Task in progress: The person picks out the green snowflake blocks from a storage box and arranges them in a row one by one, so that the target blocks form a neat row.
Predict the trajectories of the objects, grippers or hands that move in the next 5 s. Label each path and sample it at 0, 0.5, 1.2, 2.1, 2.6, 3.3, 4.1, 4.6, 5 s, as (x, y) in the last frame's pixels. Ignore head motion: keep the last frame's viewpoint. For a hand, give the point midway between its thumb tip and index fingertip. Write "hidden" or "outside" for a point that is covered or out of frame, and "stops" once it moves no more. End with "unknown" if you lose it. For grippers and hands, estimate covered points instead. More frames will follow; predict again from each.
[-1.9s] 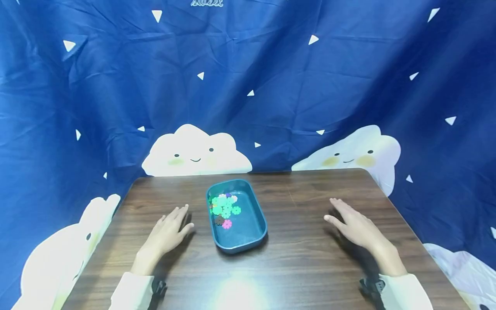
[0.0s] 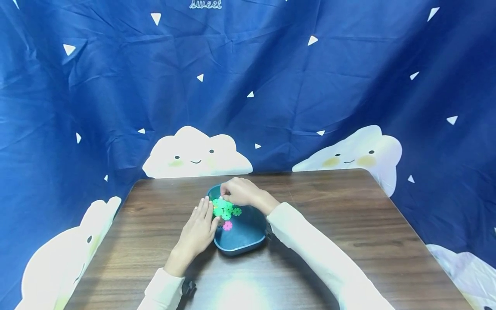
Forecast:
green snowflake block: (218, 203) (218, 203) (218, 203) (215, 207) (215, 205) (216, 202) (232, 189) (250, 186) (263, 186)
right hand: (229, 198) (223, 196) (221, 202) (219, 203) (218, 202) (222, 203) (236, 191) (254, 186) (266, 186)

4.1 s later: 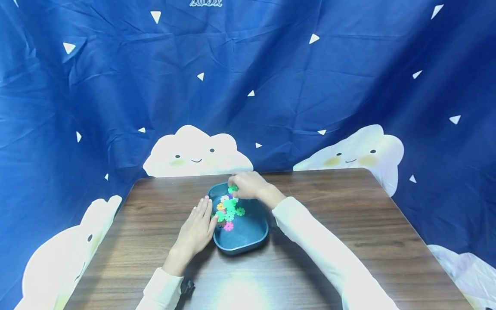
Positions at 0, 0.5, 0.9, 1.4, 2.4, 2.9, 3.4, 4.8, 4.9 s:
green snowflake block: (233, 189) (251, 185) (263, 185) (275, 188) (281, 195) (281, 196) hidden (281, 197) (281, 197)
right hand: (236, 190) (254, 186) (267, 186) (279, 188) (286, 195) (285, 195) (270, 192) (232, 202) (231, 203)

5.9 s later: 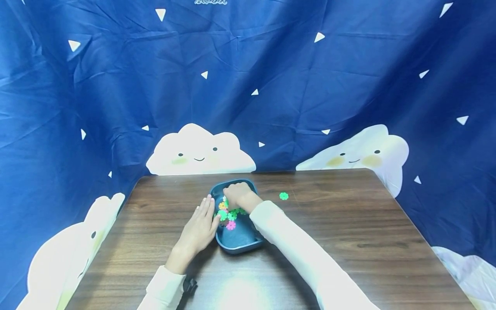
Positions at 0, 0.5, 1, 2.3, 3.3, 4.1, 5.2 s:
green snowflake block: (226, 203) (228, 204) (229, 201) (271, 182) (297, 191) (297, 196) hidden
right hand: (233, 201) (237, 200) (238, 198) (275, 183) (303, 192) (301, 196) (274, 192)

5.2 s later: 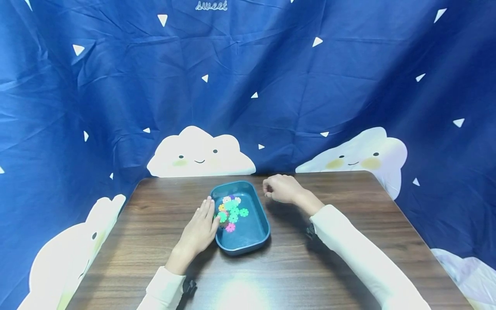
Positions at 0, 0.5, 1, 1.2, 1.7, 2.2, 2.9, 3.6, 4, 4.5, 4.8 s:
green snowflake block: (229, 206) (229, 206) (229, 206) (229, 206) (229, 206) (228, 207) (228, 206) (229, 199) (237, 193) (255, 182) (269, 181)
right hand: (273, 194) (245, 195) (233, 196) (231, 198) (230, 199) (231, 203) (230, 201) (235, 198) (242, 194) (259, 183) (273, 181)

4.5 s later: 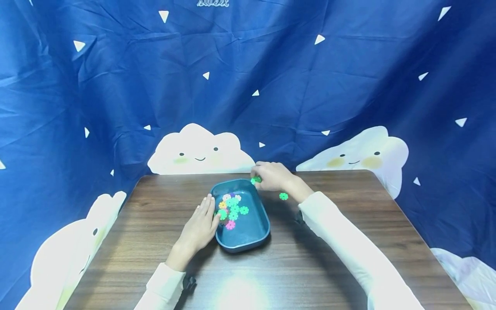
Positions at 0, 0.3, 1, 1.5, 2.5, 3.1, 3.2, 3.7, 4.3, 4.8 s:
green snowflake block: (256, 180) (270, 179) (291, 183) (303, 189) (309, 196) (309, 196) (308, 196) hidden hidden (310, 196)
right hand: (259, 181) (274, 180) (295, 185) (309, 190) (315, 196) (314, 196) (313, 196) (299, 191) (267, 191) (245, 200)

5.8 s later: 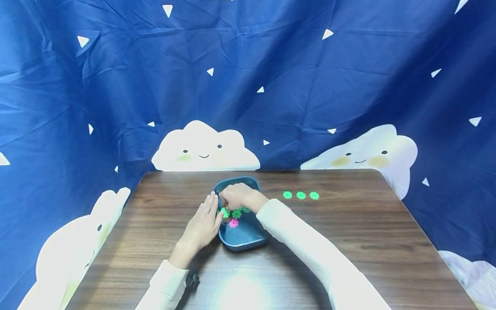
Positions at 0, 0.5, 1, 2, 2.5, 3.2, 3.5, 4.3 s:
green snowflake block: (226, 213) (223, 210) (223, 207) (231, 197) (247, 188) (280, 182) (292, 182) (318, 187)
right hand: (231, 207) (229, 211) (227, 206) (237, 198) (252, 190) (285, 181) (297, 182) (324, 188)

